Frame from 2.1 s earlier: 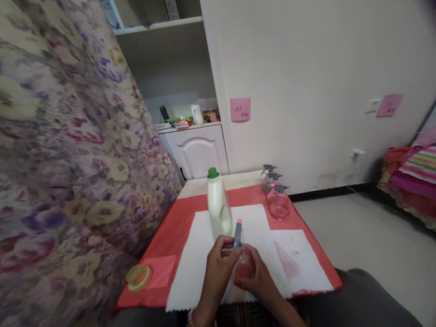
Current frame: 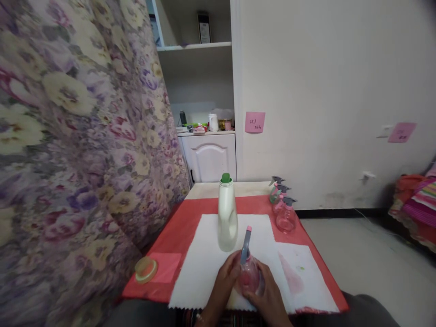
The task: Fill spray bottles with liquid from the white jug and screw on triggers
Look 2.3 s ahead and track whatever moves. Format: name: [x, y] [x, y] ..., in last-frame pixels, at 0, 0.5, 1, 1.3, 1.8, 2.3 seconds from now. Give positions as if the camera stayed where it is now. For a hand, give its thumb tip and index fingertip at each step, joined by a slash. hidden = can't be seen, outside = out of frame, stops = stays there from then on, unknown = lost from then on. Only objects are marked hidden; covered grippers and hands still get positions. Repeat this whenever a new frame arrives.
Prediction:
pink spray bottle with grey trigger: [249, 274] [246, 272] [242, 272] [239, 271] stops
left hand: [241, 264]/[244, 252] [249, 291]/[242, 255] [240, 282]/[239, 252] [232, 271]/[234, 252] [245, 275]/[229, 254] [247, 277]/[226, 254]
right hand: [247, 290]/[254, 261] [247, 291]/[254, 261] [250, 289]/[253, 265] [253, 287]/[252, 274] [255, 282]/[251, 275] [254, 281]/[250, 278]

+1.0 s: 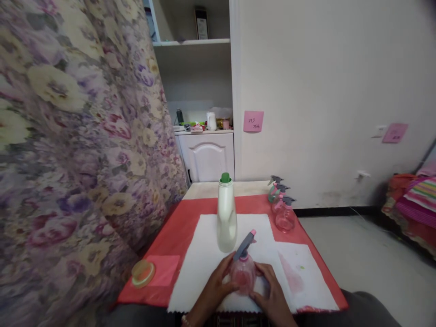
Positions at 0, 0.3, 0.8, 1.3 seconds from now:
left hand: [241, 284]/[240, 253] [233, 273]/[234, 253] [246, 277]/[229, 255] [248, 278]/[226, 256]
right hand: [251, 291]/[254, 266] [255, 288]/[253, 275] [256, 283]/[252, 276] [255, 282]/[251, 279]

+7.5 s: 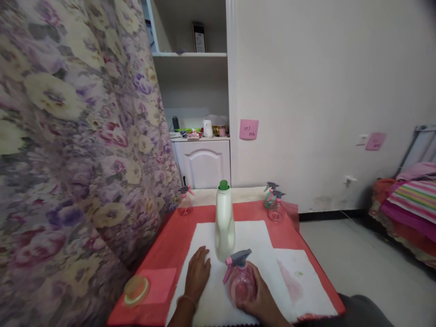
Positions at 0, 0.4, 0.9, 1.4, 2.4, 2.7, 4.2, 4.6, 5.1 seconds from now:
clear pink spray bottle: hidden [240, 286] [241, 280] [239, 282] [239, 283] [243, 279] stops
grey and pink spray trigger: hidden [239, 259] [238, 255] [237, 252] [236, 251] [238, 249] hidden [238, 249] [238, 248]
left hand: [207, 260]/[209, 252] [223, 276]/[228, 267] [249, 290]/[233, 265] [241, 284]/[236, 258] [228, 269]/[232, 257] [242, 253]/[246, 255] unknown

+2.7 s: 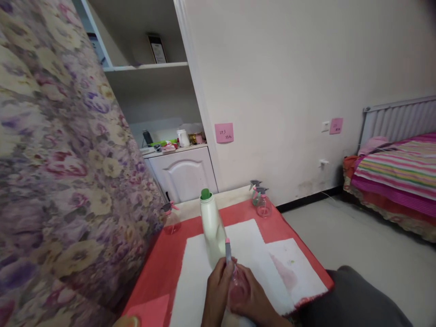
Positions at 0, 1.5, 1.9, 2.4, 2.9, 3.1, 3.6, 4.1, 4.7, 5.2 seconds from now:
right hand: [233, 310]/[235, 265] [233, 276]/[231, 262] [229, 272]/[226, 264] [229, 272]/[228, 268] [228, 269]/[232, 263] [227, 267]/[232, 264] [226, 273]/[230, 261] [237, 268]/[242, 255] [228, 268]/[230, 261] [225, 270]/[231, 261]

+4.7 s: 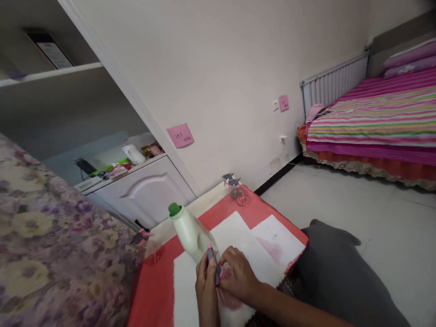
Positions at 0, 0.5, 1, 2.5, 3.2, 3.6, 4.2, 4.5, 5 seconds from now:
grey and pink spray trigger: [213, 265] [213, 265] [212, 265] [211, 264] [211, 262] [212, 263] [212, 264] [212, 262] [194, 268]
left hand: [211, 259]/[209, 250] [211, 259]/[209, 250] [210, 265]/[208, 253] [220, 274]/[212, 270] [210, 256]/[205, 246] [211, 254]/[205, 246] [205, 278]/[207, 272] [219, 272]/[215, 266] [205, 278]/[196, 270]
right hand: [217, 278]/[218, 270] [215, 282]/[218, 271] [215, 284]/[219, 271] [237, 303]/[233, 268] [221, 280]/[220, 266] [215, 286]/[218, 271] [237, 308]/[233, 269] [237, 316]/[231, 272] [238, 313]/[231, 275]

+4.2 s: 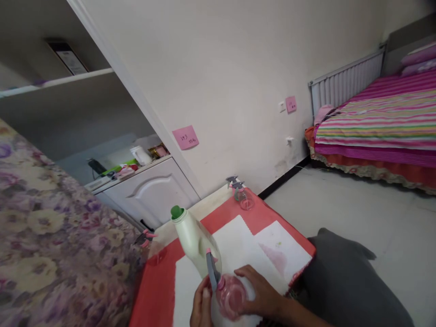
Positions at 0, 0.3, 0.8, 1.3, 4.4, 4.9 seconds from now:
clear pink spray bottle: [232, 296] [233, 295] [233, 296] [231, 297] hidden [237, 304]
grey and pink spray trigger: [212, 271] [212, 271] [192, 277] [185, 283] outside outside
left hand: [205, 285]/[208, 277] [219, 279]/[216, 272] [204, 285]/[196, 275] [197, 291]/[190, 281] unknown

